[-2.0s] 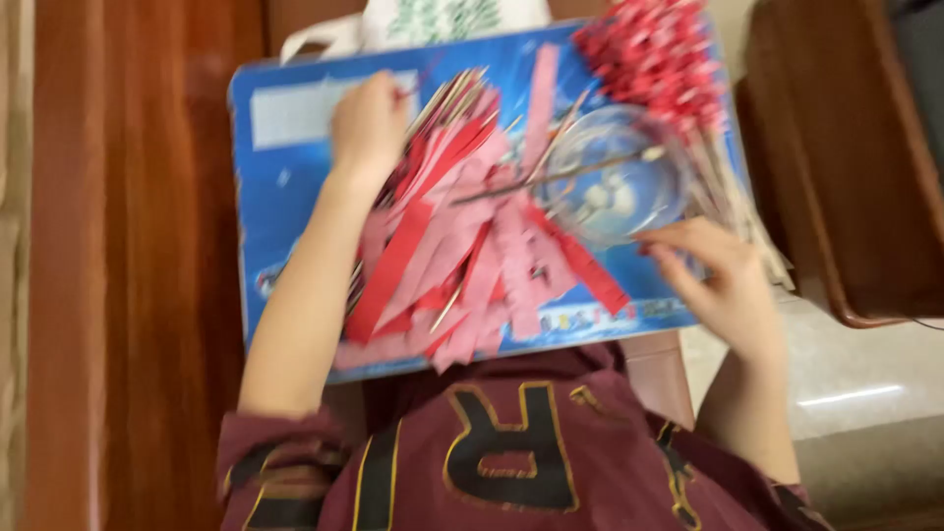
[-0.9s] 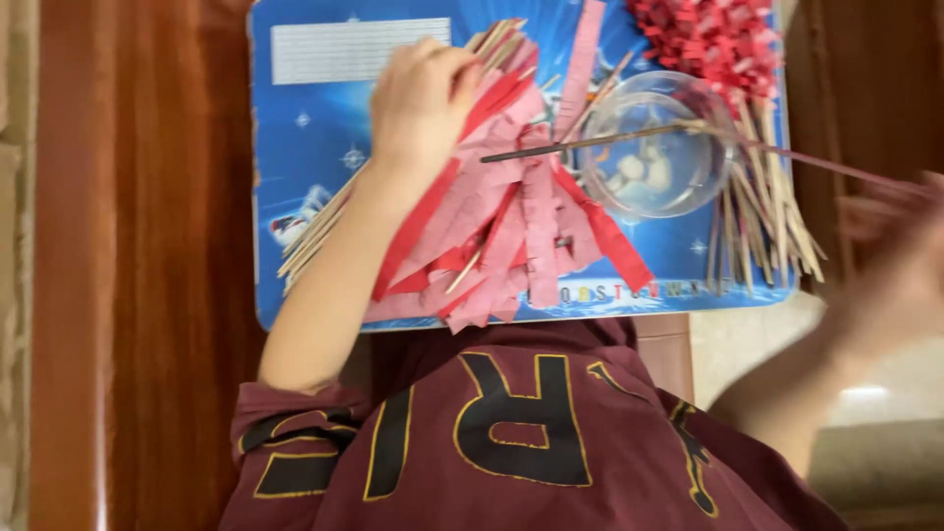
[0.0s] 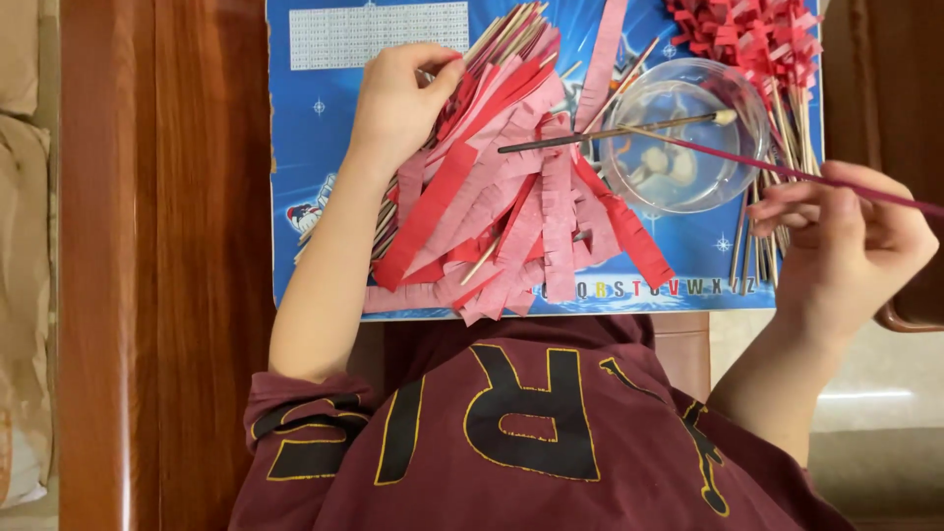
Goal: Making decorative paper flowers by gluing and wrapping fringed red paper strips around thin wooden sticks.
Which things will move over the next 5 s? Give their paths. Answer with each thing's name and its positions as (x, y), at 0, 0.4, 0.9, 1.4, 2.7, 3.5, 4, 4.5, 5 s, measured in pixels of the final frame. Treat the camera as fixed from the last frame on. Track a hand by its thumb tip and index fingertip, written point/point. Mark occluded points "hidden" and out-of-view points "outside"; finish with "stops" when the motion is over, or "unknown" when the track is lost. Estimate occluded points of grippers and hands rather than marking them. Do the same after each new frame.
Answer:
thin wooden stick with a magenta side: (811, 178) (771, 197) (750, 179) (749, 183) (682, 167) (703, 130) (718, 103) (669, 115) (625, 125)
fringed pink and red paper strip: hidden hidden hidden hidden (555, 200) (610, 198) (629, 181) (573, 185) (401, 183)
fringed red paper strip: (428, 211) (428, 211) (428, 211) (433, 196) (593, 213) (582, 172) (556, 192) (533, 209) (513, 223)
left hand: (458, 67)/(454, 58) (415, 133)/(406, 127) (452, 182)/(429, 158) (443, 227)/(419, 192) (506, 164)/(508, 141) (556, 189)/(568, 170) (544, 158)/(557, 142) (573, 202)/(570, 191) (357, 163)/(352, 145)
right hand: (842, 182)/(826, 167) (768, 222)/(768, 183) (771, 211)/(748, 178) (772, 211)/(754, 176) (683, 204)/(652, 190) (644, 201)/(645, 196) (665, 203)/(661, 176) (586, 220)/(603, 177) (589, 178)/(602, 169)

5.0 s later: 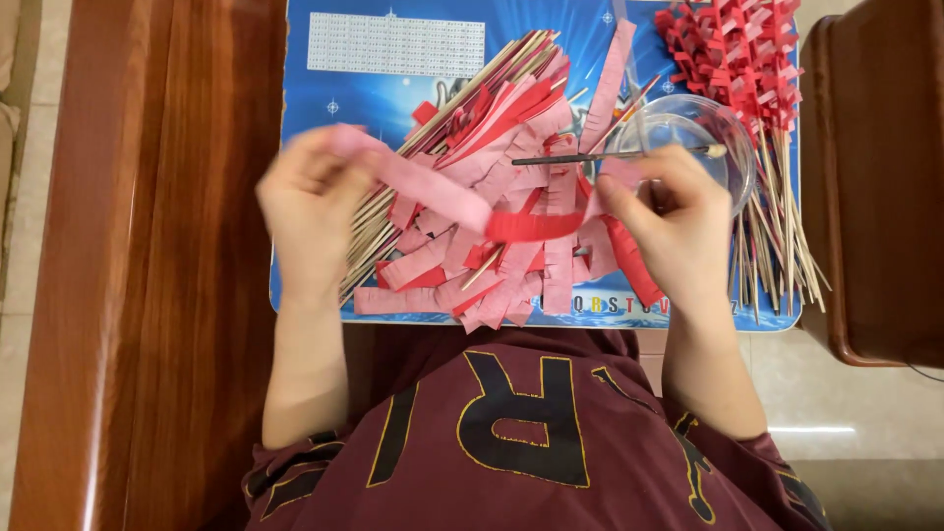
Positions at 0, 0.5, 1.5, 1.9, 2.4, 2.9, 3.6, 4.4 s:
thin wooden stick with a magenta side: (642, 140) (605, 148) (630, 171) (630, 176) (724, 153) (827, 167) (797, 217) (699, 176)
fringed pink and red paper strip: (420, 181) (257, 157) (601, 41) (602, 40) (571, 60) (568, 94) (573, 97) (654, 66)
fringed red paper strip: (534, 226) (529, 217) (576, 220) stops
left hand: (379, 158)/(374, 140) (217, 127)/(231, 117) (537, 30)/(558, 4) (554, 34)/(575, 6) (518, 37)/(534, 12) (516, 55)/(532, 34) (526, 55)/(537, 40) (625, 33)/(642, 14)
right hand: (604, 188)/(616, 181) (575, 201)/(588, 180) (640, 234)/(644, 197) (641, 239)/(646, 200) (769, 225)/(756, 193) (801, 157)/(788, 160) (816, 234)/(818, 216) (710, 221)/(710, 190)

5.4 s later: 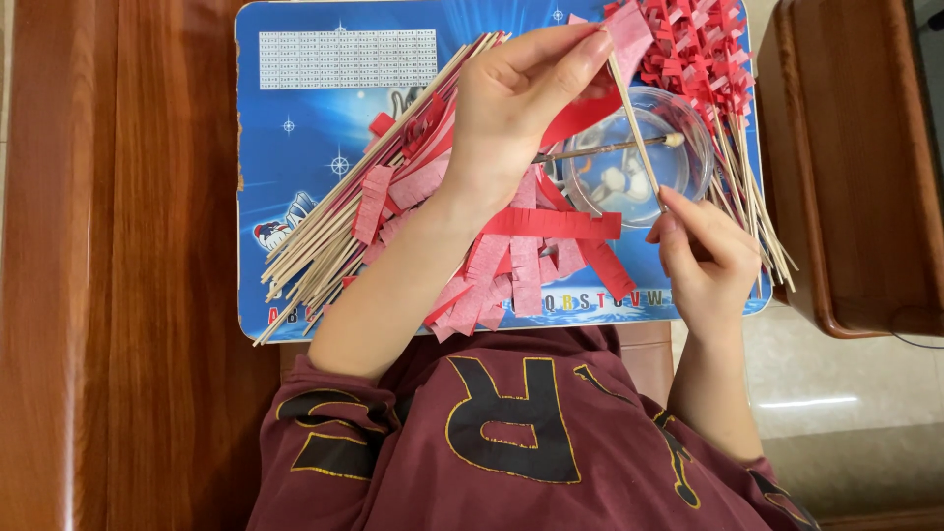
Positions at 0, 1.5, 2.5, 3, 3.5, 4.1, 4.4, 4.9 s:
thin wooden stick with a magenta side: (652, 174) (627, 189) (614, 185) (623, 186) (619, 186) (613, 178) stops
fringed pink and red paper strip: (619, 62) (641, 153) (637, 157) (641, 157) (632, 151) (642, 157) (639, 155) (629, 149)
left hand: (590, 62)/(602, 33) (590, 59)/(609, 49) (576, 69)/(611, 64) (602, 86)/(627, 68) (605, 79)/(629, 62) (602, 76)/(619, 64) (608, 96)/(612, 72) (601, 95)/(630, 85)
right hand: (666, 217)/(663, 189) (639, 244)/(637, 216) (631, 249)/(619, 221) (633, 244)/(605, 225) (629, 242)/(604, 220) (610, 228)/(595, 208) (610, 225)/(599, 202) (622, 234)/(593, 217)

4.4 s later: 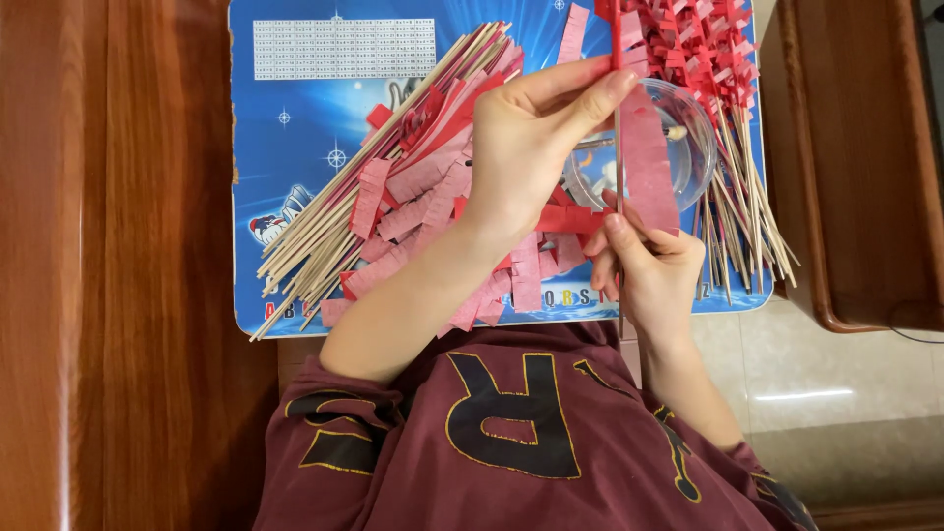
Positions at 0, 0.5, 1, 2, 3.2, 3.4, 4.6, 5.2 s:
thin wooden stick with a magenta side: (619, 170) (620, 170) (626, 176) (612, 177) (622, 196) (596, 174) (596, 175) (590, 166)
fringed pink and red paper strip: (645, 148) (635, 141) (651, 135) (632, 129) (645, 138) (615, 111) (606, 110) (596, 100)
left hand: (614, 86)/(618, 60) (607, 85)/(636, 74) (617, 103)/(650, 80) (608, 97)/(622, 79) (613, 110)/(625, 101) (579, 81)/(587, 63) (574, 88)/(609, 87) (565, 92)/(592, 97)
right hand: (614, 218)/(602, 195) (627, 227)/(596, 211) (632, 225)/(600, 212) (609, 223)/(592, 212) (664, 199)/(666, 196) (609, 221)/(628, 200) (610, 222)/(608, 227) (596, 221)/(600, 224)

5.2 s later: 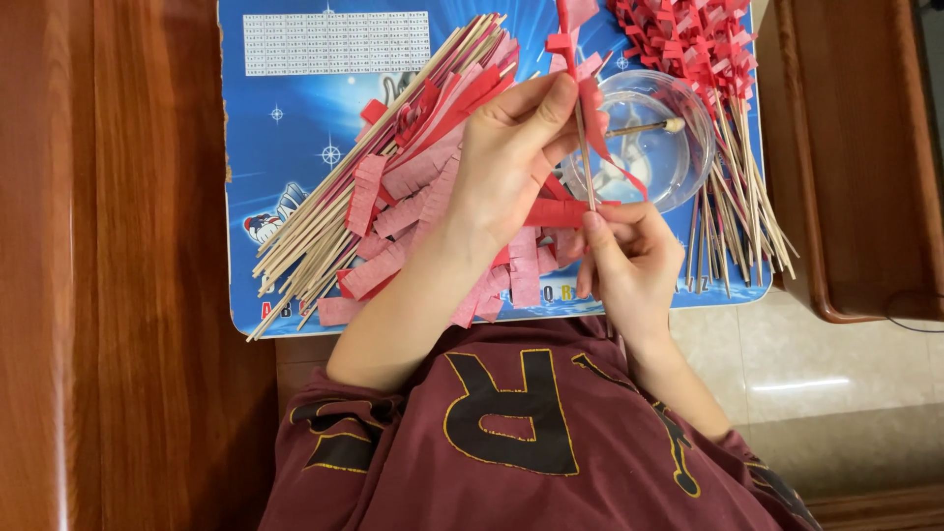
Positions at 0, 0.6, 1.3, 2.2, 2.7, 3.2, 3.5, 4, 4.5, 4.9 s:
thin wooden stick with a magenta side: (586, 162) (595, 163) (600, 164) (602, 163) (584, 170) (587, 168) (616, 177) (615, 178) (599, 152) (613, 146)
fringed pink and red paper strip: (590, 96) (599, 104) (613, 112) (611, 115) (590, 121) (595, 119) (625, 121) (619, 115) (602, 100) (606, 86)
left hand: (559, 87)/(587, 93) (564, 105)/(600, 92) (576, 115)/(602, 105) (583, 122)/(603, 114) (570, 119)/(582, 106) (582, 115)/(592, 109) (617, 122)/(623, 122) (602, 110)/(614, 103) (589, 90)/(593, 92) (580, 82)/(588, 71)
right hand: (593, 218)/(597, 220) (610, 219)/(593, 224) (621, 208)/(593, 219) (616, 206)/(591, 197) (659, 149)/(634, 143) (774, 145)/(693, 134) (753, 178)/(683, 145) (708, 196)/(656, 155) (692, 194)/(668, 200) (624, 195)/(628, 187)

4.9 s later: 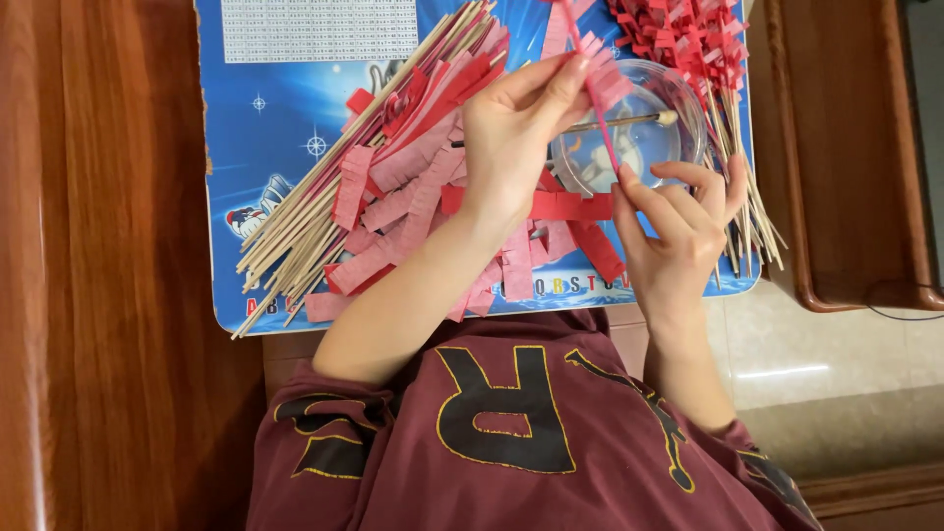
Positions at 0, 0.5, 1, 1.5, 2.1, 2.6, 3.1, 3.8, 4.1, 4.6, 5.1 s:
thin wooden stick with a magenta side: (606, 136) (623, 136) (628, 135) (634, 136) (612, 138) (607, 134) (619, 135) (622, 148) (610, 137) (654, 144) (753, 130)
fringed pink and red paper strip: (600, 74) (614, 71) (625, 76) (634, 67) (637, 49) (645, 58) (665, 65) (651, 64) (623, 57) (629, 33) (729, 36)
left hand: (574, 70)/(581, 58) (597, 89)/(625, 90) (610, 115)/(638, 109) (625, 129)/(655, 117) (607, 122)/(630, 117) (601, 119)/(621, 147) (620, 137)/(636, 126) (634, 166)/(629, 153) (625, 152)/(615, 140) (620, 152)/(621, 99) (551, 121)/(581, 101)
right hand: (617, 186)/(622, 178) (630, 188)/(632, 176) (634, 197)/(628, 184) (642, 199)/(620, 196) (718, 198)/(704, 138) (681, 182)/(666, 124) (695, 192)/(671, 124) (758, 185)/(678, 142) (740, 179)/(687, 152) (648, 191)/(654, 188) (759, 171)/(765, 167)

